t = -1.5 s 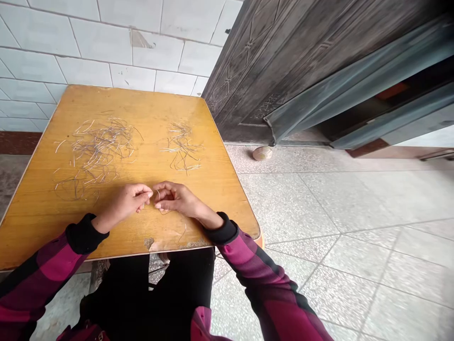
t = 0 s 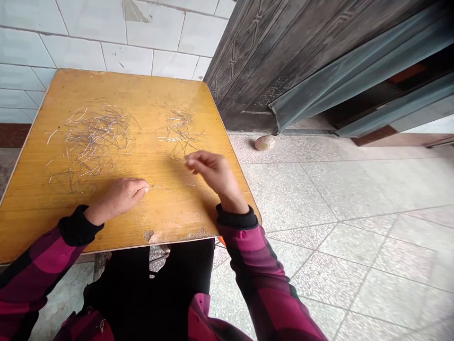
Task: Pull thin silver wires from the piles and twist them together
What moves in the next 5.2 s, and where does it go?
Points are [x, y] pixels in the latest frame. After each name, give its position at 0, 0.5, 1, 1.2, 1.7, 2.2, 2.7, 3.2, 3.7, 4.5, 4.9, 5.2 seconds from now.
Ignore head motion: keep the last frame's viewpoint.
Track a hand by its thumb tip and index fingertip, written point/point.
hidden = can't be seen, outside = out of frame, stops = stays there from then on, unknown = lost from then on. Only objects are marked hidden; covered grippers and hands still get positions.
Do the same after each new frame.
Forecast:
thin silver wire: [170, 187] [160, 191] [156, 192] [155, 191] [155, 187] [161, 187] [166, 186] [169, 188] [161, 186] [169, 184] [170, 185] [174, 189]
left hand: [146, 188]/[146, 196] [151, 191]/[151, 198] [148, 193]/[145, 202] [144, 192]/[140, 201] [136, 189]/[134, 196] [142, 204]/[156, 198] [153, 206]/[164, 193] [156, 193]/[168, 189] [140, 184]/[147, 189] [162, 179]/[163, 177] stops
right hand: [187, 164]/[183, 165] [160, 196]/[158, 192] [162, 196]/[159, 194] [166, 194]/[162, 191] [169, 189]/[167, 191] [168, 189]/[167, 189] [172, 188]/[174, 191] [179, 193]/[177, 197] [178, 191]/[177, 194] [179, 189]/[177, 191] [181, 190]/[180, 193] [186, 195]/[185, 201]

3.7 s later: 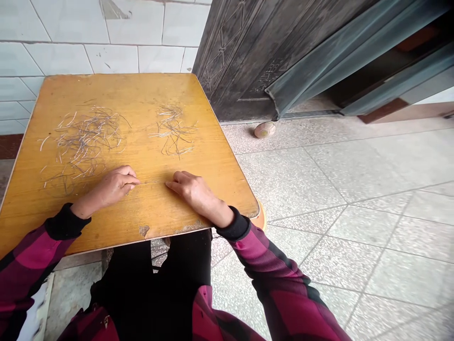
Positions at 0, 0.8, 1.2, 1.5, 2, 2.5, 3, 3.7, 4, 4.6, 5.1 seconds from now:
thin silver wire: [153, 183] [161, 180] [162, 180] [167, 184] [161, 188] [157, 192] [150, 193] [149, 194] [146, 189] stops
left hand: [132, 182]/[140, 186] [154, 175]/[156, 174] [155, 177]/[156, 171] [155, 177]/[157, 171] [156, 177]/[156, 169] [155, 177]/[157, 169] [156, 178]/[158, 170] [156, 177]/[159, 171] [134, 167]/[139, 164] [128, 209]/[143, 208] [122, 215]/[143, 209]
right hand: [170, 186]/[171, 189] [171, 183]/[171, 186] [174, 184]/[174, 187] [179, 189]/[179, 195] [173, 207]/[165, 198] [162, 214]/[158, 211] [144, 216]/[142, 212] [140, 215]/[135, 215] [142, 215]/[136, 212] [140, 216]/[142, 216] [138, 216]/[139, 219]

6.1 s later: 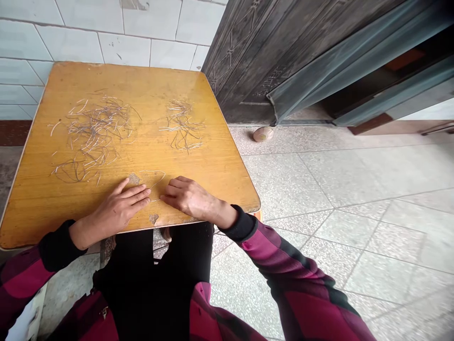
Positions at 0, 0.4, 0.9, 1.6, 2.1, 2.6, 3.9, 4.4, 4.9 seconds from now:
thin silver wire: [158, 182] [158, 182] [159, 180] [160, 179] [161, 181] [161, 178] [162, 175] [163, 175] [149, 169]
left hand: [133, 203]/[151, 201] [133, 204]/[151, 202] [143, 204]/[152, 201] [157, 195]/[157, 177] [157, 197]/[156, 176] [158, 197]/[157, 173] [154, 188]/[157, 185] [156, 198]/[158, 185] [144, 178]/[141, 179]
right hand: [165, 199]/[164, 200] [175, 196]/[170, 196] [181, 199]/[172, 195] [171, 192]/[164, 180] [168, 197]/[169, 199] [163, 175]/[166, 174] [165, 167]/[160, 165] [165, 164]/[164, 164] [165, 170]/[159, 169]

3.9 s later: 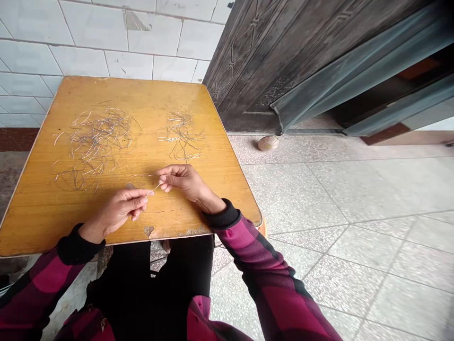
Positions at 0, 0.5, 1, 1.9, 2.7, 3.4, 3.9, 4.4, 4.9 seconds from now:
thin silver wire: [157, 186] [159, 186] [145, 180] [143, 193] [144, 190] [147, 180] [149, 186] stops
left hand: [148, 200]/[153, 195] [151, 209]/[154, 196] [139, 189]/[137, 189] [141, 189]/[139, 196] [142, 186]/[140, 189] [143, 187]/[141, 191] [142, 190]/[141, 184] [150, 198]/[145, 171] [112, 210]/[104, 188]
right hand: [160, 178]/[156, 175] [161, 175]/[160, 175] [160, 182]/[156, 179] [151, 201]/[150, 203] [155, 204]/[150, 201] [161, 199]/[162, 199] [168, 200]/[169, 201] [180, 175]/[182, 179] [181, 180]/[181, 182]

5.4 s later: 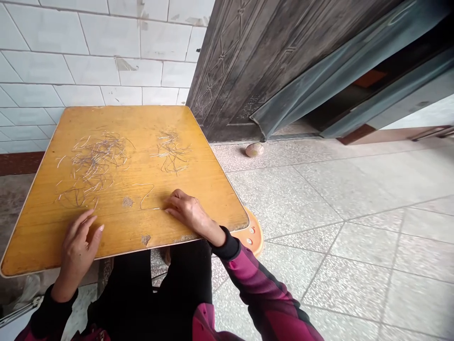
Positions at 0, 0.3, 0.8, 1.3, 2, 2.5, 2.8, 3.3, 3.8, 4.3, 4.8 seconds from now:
thin silver wire: [145, 196] [143, 197] [142, 199] [155, 178] [155, 172] [155, 172] [155, 172] [155, 172] [155, 172] hidden hidden
thin bent silver wire: hidden hidden hidden hidden [87, 201] [67, 188] [70, 172] [114, 181] [114, 183] [108, 182] [108, 181]
left hand: [100, 227]/[99, 215] [100, 227]/[99, 216] [99, 227]/[100, 218] [88, 221]/[89, 213] [84, 201]/[86, 207] [66, 183]/[66, 185] [72, 173]/[69, 174] [111, 185]/[111, 188] [104, 181]/[103, 182] [90, 175]/[85, 177] [96, 180]/[91, 181]
right hand: [168, 209]/[165, 204] [165, 206]/[163, 208] [162, 209]/[161, 210] [171, 186]/[172, 190] [167, 190]/[165, 191] [166, 194]/[163, 194] [155, 195]/[153, 195] [113, 188]/[115, 181] [117, 186]/[121, 187] [119, 186]/[123, 188] [119, 184]/[122, 183]

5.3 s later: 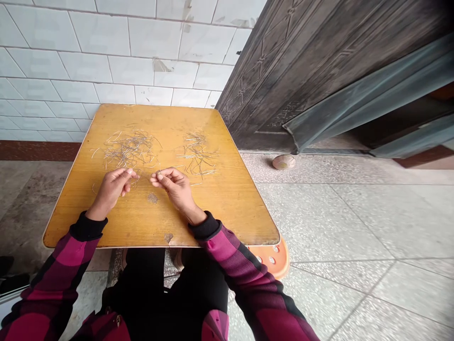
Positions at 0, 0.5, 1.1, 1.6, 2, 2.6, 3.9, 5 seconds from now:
thin bent silver wire: [143, 174] [148, 167] [152, 167] [173, 180] [175, 199] [174, 197] [173, 196] [182, 200]
left hand: [134, 170]/[136, 176] [141, 187]/[139, 166] [129, 173]/[129, 168] [121, 177]/[130, 168] [150, 185]/[151, 184] [164, 195]/[167, 197] [161, 195]/[163, 193] [151, 186]/[150, 191]
right hand: [159, 175]/[160, 176] [169, 166]/[170, 168] [175, 165]/[177, 166] [192, 176]/[194, 176] [183, 187]/[183, 189] [184, 176]/[185, 180] [172, 195]/[172, 198] [179, 194]/[175, 193]

